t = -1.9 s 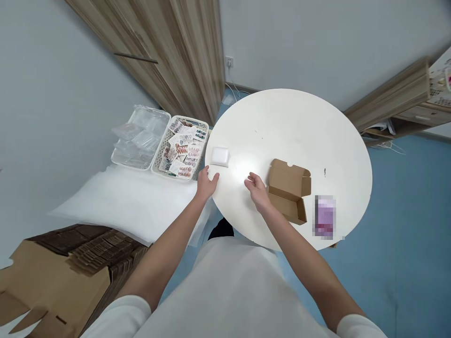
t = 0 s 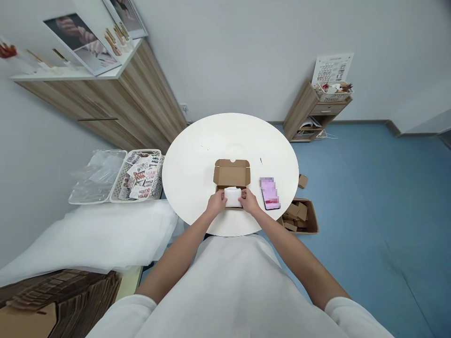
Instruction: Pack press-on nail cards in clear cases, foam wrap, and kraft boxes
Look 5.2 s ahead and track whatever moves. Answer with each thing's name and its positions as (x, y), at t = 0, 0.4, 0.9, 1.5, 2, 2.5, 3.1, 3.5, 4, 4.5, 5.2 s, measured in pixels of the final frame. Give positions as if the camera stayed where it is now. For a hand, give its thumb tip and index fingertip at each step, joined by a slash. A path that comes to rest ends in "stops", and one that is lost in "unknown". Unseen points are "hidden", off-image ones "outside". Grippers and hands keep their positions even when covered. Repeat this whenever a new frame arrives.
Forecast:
white foam-wrapped packet: (233, 196) (229, 201) (227, 201) (223, 200) (222, 197) (222, 197) (222, 197) (222, 197) hidden hidden hidden
kraft cardboard mailer box: (232, 187) (232, 187) (232, 187) (232, 187) (231, 189) (230, 185) (231, 191) (230, 196) (229, 191) (229, 197) (229, 199)
left hand: (225, 200)/(226, 194) (223, 205)/(225, 197) (226, 210)/(228, 206) (223, 202)/(223, 191) (210, 173)/(218, 179) (216, 186)/(218, 176) (213, 191)/(215, 180) (208, 181)/(216, 184) (215, 189)/(216, 185) (216, 201)/(209, 194) (217, 212)/(216, 200)
right hand: (240, 200)/(241, 193) (239, 203)/(238, 197) (239, 205)/(235, 199) (251, 180)/(255, 177) (250, 172)/(245, 178) (246, 182)/(246, 173) (248, 190)/(247, 178) (247, 195)/(244, 185) (249, 196)/(242, 185) (243, 200)/(247, 197) (241, 212)/(244, 198)

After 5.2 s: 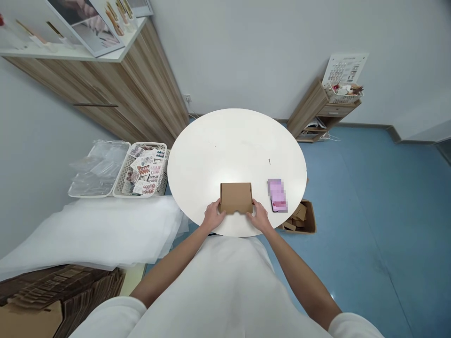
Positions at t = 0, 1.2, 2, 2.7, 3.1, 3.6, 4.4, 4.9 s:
kraft cardboard mailer box: (236, 198) (235, 191) (236, 191) (236, 194) (235, 196) (233, 205) (230, 208) (253, 201)
left hand: (225, 211)/(224, 199) (221, 194)/(222, 190) (221, 195)/(222, 185) (222, 196)/(221, 188) (220, 201)/(221, 192) (222, 214)/(217, 204) (220, 212)/(214, 203) (244, 205)/(237, 194)
right hand: (248, 213)/(251, 199) (254, 188)/(251, 184) (253, 192)/(251, 184) (252, 197)/(251, 188) (251, 200)/(251, 192) (245, 212)/(251, 206) (243, 215)/(249, 208) (265, 213)/(270, 205)

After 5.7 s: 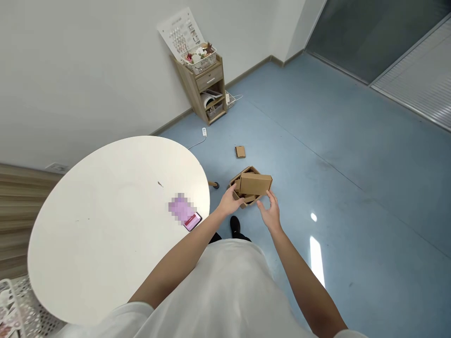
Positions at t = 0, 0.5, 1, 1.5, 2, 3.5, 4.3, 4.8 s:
left hand: (243, 199)/(236, 185) (205, 231)/(203, 221) (153, 289)/(156, 277) (114, 326)/(117, 311) outside outside outside outside
right hand: (259, 202)/(266, 191) (228, 217)/(228, 207) (182, 235)/(184, 220) (145, 270)/(142, 254) (92, 320)/(84, 314) (33, 334)/(38, 331) outside outside/(33, 337)

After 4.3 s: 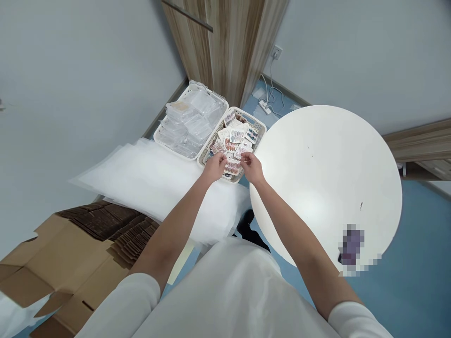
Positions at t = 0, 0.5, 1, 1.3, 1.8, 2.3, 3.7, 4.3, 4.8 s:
press-on nail card: (233, 163) (272, 202) (327, 245) (343, 257) (345, 253) (341, 266) (339, 256) (317, 234) (280, 196)
left hand: (226, 161)/(227, 161) (266, 193)/(263, 193) (318, 233)/(313, 226) (341, 247)/(334, 242) (333, 249)/(326, 243) (338, 257)/(331, 256) (327, 263)/(337, 241) (304, 239)/(313, 220) (271, 201)/(276, 185)
right hand: (242, 163)/(241, 156) (281, 210)/(280, 203) (333, 257)/(327, 246) (347, 267)/(341, 257) (355, 261)/(345, 255) (346, 260)/(335, 251) (336, 266)/(341, 243) (317, 245)/(322, 226) (282, 207)/(287, 190)

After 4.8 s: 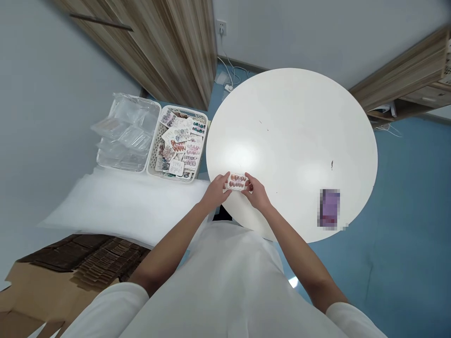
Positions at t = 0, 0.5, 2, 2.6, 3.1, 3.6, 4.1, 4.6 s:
press-on nail card: (237, 182) (226, 168) (227, 164) stops
clear plastic case: hidden hidden hidden hidden hidden hidden (133, 142) (133, 154)
left hand: (230, 190)/(232, 173) (220, 175)/(221, 160) (221, 180)/(218, 164) (221, 227)/(214, 211) (180, 216)/(176, 200) (133, 156)/(125, 149) (129, 150)/(125, 139) (128, 159)/(125, 158)
right hand: (244, 191)/(245, 174) (233, 177)/(232, 161) (230, 182)/(237, 163) (236, 206)/(235, 192) (196, 207)/(193, 198) (153, 156)/(146, 145) (141, 145)/(141, 131) (144, 153)/(151, 150)

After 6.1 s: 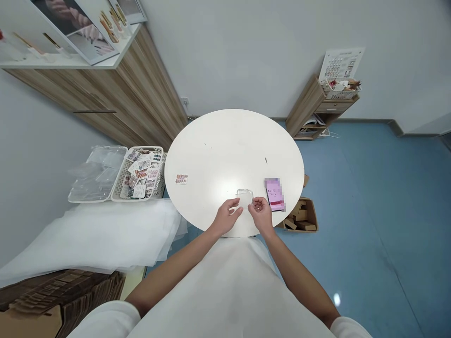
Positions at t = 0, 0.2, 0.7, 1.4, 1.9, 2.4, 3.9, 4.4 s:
clear plastic case: (245, 198) (239, 200) (227, 203) (225, 210) (222, 212) (224, 213) (223, 210) (226, 206)
left hand: (241, 208)/(240, 200) (237, 205)/(240, 199) (219, 203)/(224, 201) (220, 227)/(220, 195) (217, 226)/(221, 200) (218, 228)/(222, 198) (216, 212)/(217, 208) (215, 215)/(217, 211)
right hand: (250, 205)/(253, 201) (238, 210)/(239, 204) (235, 208)/(239, 202) (233, 215)/(239, 210) (228, 231)/(229, 208) (229, 228)/(227, 210) (227, 213)/(227, 202) (234, 197)/(231, 196)

